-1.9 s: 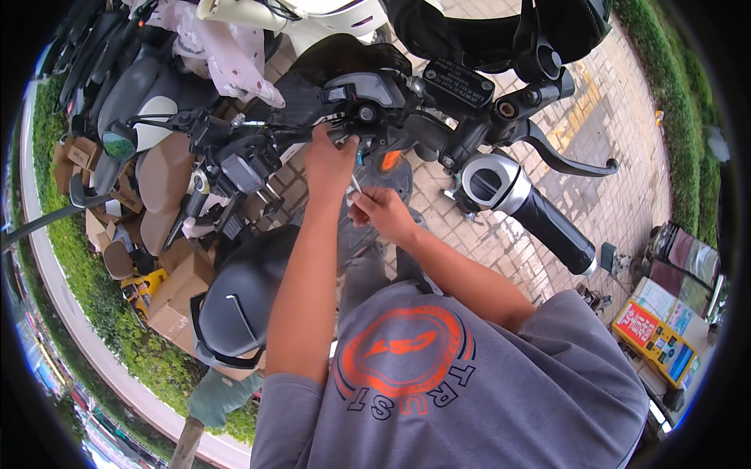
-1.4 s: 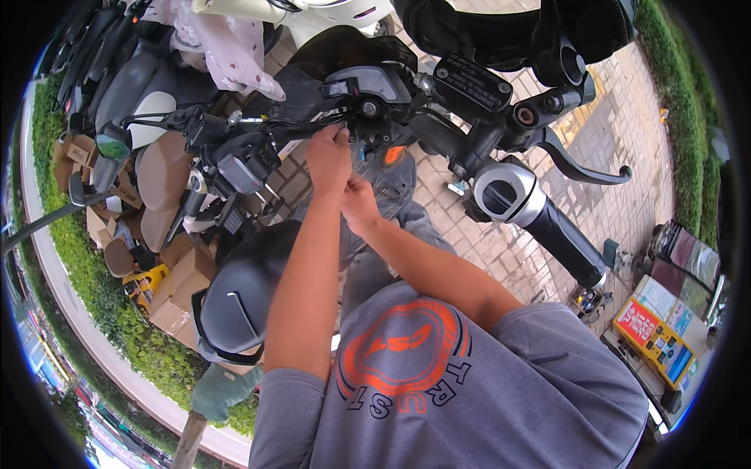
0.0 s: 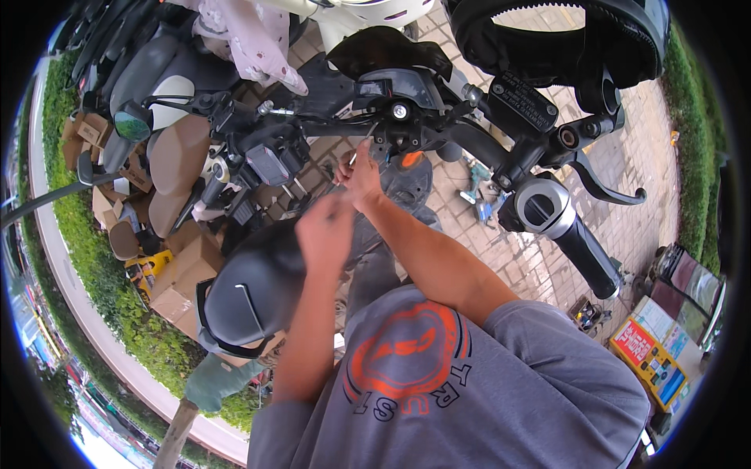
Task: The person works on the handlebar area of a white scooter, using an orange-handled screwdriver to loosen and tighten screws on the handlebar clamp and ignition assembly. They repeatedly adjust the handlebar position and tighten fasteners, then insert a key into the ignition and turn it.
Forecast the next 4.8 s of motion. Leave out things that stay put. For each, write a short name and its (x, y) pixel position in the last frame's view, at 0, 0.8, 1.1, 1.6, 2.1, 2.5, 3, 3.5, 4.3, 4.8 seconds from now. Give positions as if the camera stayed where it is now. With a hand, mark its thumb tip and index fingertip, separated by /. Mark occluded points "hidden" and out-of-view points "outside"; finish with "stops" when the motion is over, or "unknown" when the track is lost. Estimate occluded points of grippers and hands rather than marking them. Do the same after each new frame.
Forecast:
silver hex key: (352, 161) (400, 164) hidden hidden hidden hidden (439, 152) (384, 161) (379, 130) (378, 108)
left hand: (350, 197)/(341, 198) (393, 132)/(396, 139) (404, 131)/(400, 127) (398, 131)/(401, 126) (403, 130)/(401, 129) (405, 129)/(405, 127) (421, 123)/(422, 127) (356, 172)/(350, 164) (374, 137)/(372, 132) (377, 97)/(378, 117)
right hand: (364, 140)/(344, 161) (401, 180)/(396, 186) (379, 173)/(374, 177) (363, 154)/(356, 146) (361, 171)/(360, 158) (369, 159)/(361, 154) (460, 165)/(453, 173) (421, 147)/(416, 159) (405, 117)/(394, 121) (404, 112)/(394, 115)

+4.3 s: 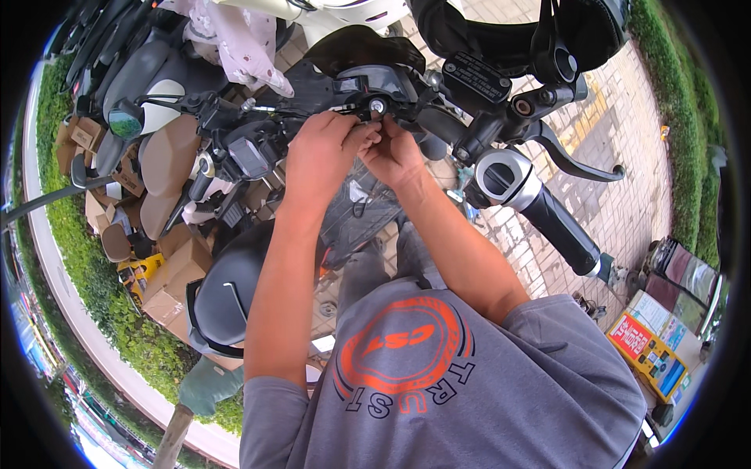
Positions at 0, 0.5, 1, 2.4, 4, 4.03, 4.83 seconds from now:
silver hex key: (361, 123) (360, 102) (353, 106) (343, 107) (323, 135) stops
left hand: (355, 128)/(353, 123) (358, 90)/(359, 110) (350, 100)/(355, 111) (342, 92)/(357, 88) (312, 145)/(319, 126) (313, 144)/(319, 125) (313, 127)/(326, 125)
right hand: (388, 112)/(377, 115) (386, 106)/(376, 109) (381, 100)/(377, 107) (384, 100)/(376, 107) (346, 113)/(339, 124) stops

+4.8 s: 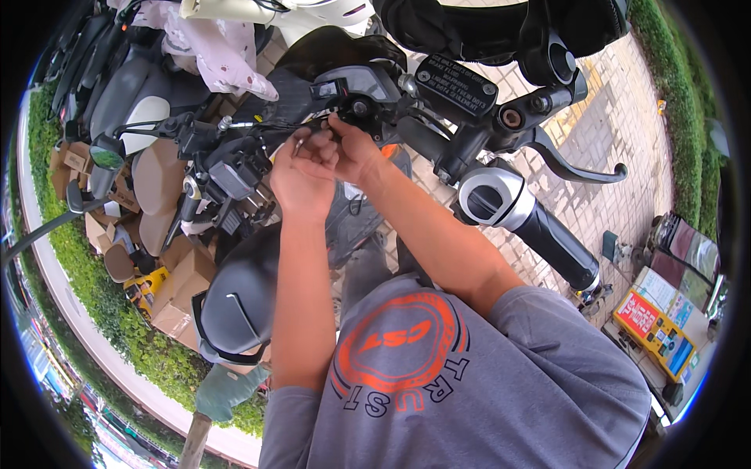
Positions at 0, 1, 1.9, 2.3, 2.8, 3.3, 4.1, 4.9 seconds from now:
silver hex key: (307, 138) (303, 168) (308, 166) (325, 166) (337, 170) (338, 146) hidden (577, 232)
left hand: (294, 138)/(307, 135) (289, 186)/(295, 161) (286, 166)/(302, 146) (308, 186)/(316, 157) (332, 159)/(343, 140) (324, 146)/(343, 132) (173, 233)/(184, 223) (173, 175)/(185, 159)
right hand: (332, 113)/(327, 127) (324, 135)/(322, 159) (324, 132)/(309, 143) (353, 136)/(348, 156) (367, 126)/(359, 140) (370, 125)/(350, 133) (495, 218)/(483, 224) (623, 205)/(601, 160)

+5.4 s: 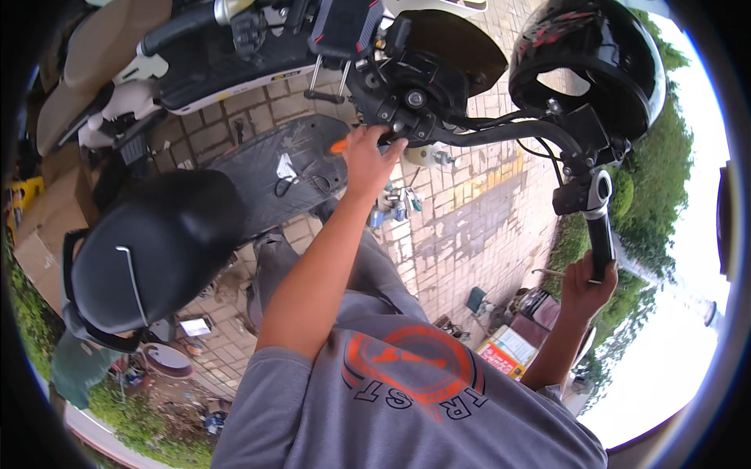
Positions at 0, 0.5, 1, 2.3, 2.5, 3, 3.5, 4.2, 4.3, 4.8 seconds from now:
silver hex key: (594, 281) (615, 283) (609, 278) hidden hidden hidden (615, 209) stops
black scooter handlebar: (407, 115) (416, 104) (417, 101) (414, 109) stops
left hand: (399, 143)/(385, 132) (397, 119)/(393, 124) (398, 114)/(390, 119) (400, 121)/(396, 122) (399, 122)/(394, 123) (395, 118)/(391, 121) (390, 119)/(389, 121) (387, 118)/(386, 119) (384, 118)/(383, 119) (402, 141)/(385, 138)
right hand: (616, 259)/(600, 246) (630, 260)/(615, 244) (631, 254)/(615, 239) (567, 247)/(568, 234) (580, 229)/(578, 217) (587, 217)/(581, 207) (582, 230)/(575, 215) stops

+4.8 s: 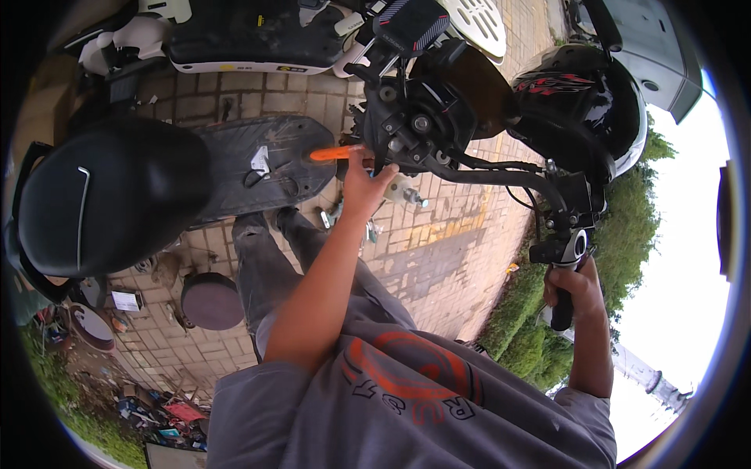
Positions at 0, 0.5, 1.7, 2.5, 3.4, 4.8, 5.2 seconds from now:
black scooter handlebar: (406, 134) (409, 135) (409, 137) (411, 138) (418, 141) (452, 149) (408, 133)
left hand: (392, 161)/(375, 154) (400, 156)/(391, 167) (384, 139)/(383, 132) (386, 170)/(373, 155) (372, 165)/(356, 160) (365, 170)/(348, 160) (355, 182)/(348, 161)
right hand: (555, 274)/(545, 257) (556, 271)/(545, 255) (562, 271)/(548, 244) (561, 268)/(549, 247) (559, 270)/(546, 250) (585, 265)/(558, 259) (465, 252)/(446, 267)

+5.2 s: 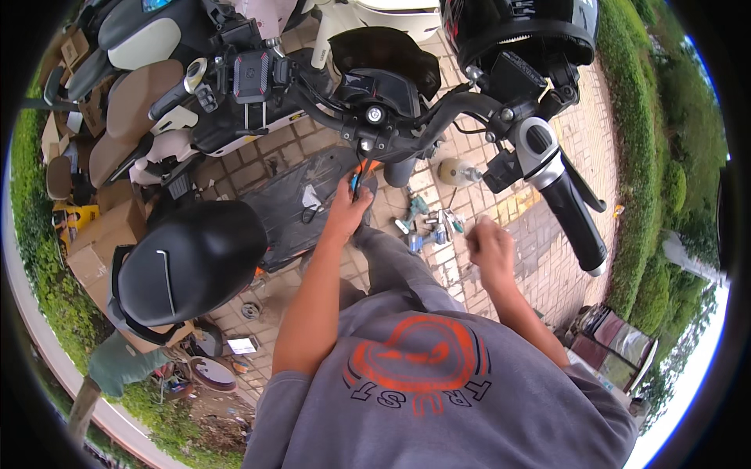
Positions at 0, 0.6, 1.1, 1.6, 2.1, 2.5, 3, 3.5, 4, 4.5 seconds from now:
silver hex key: hidden (384, 175) (383, 160) (388, 159) (410, 214) (416, 258) (419, 254) (423, 251) (394, 259) (337, 227)
left hand: (365, 189)/(357, 173) (359, 193)/(353, 174) (362, 169)/(362, 170) (362, 167)/(358, 170) (372, 169)/(365, 160) (354, 191)/(343, 180) (257, 272)/(254, 277) (253, 294)/(248, 287) (221, 293)/(218, 286) (230, 226)/(222, 216)
right hand: (482, 216)/(469, 239) (363, 180)/(367, 178) (368, 163)/(373, 165) (370, 158)/(367, 167) (392, 210)/(398, 219) (403, 268)/(415, 275) (420, 289)/(427, 293) (414, 260)/(417, 265) (390, 268)/(388, 272) (327, 238)/(327, 238)

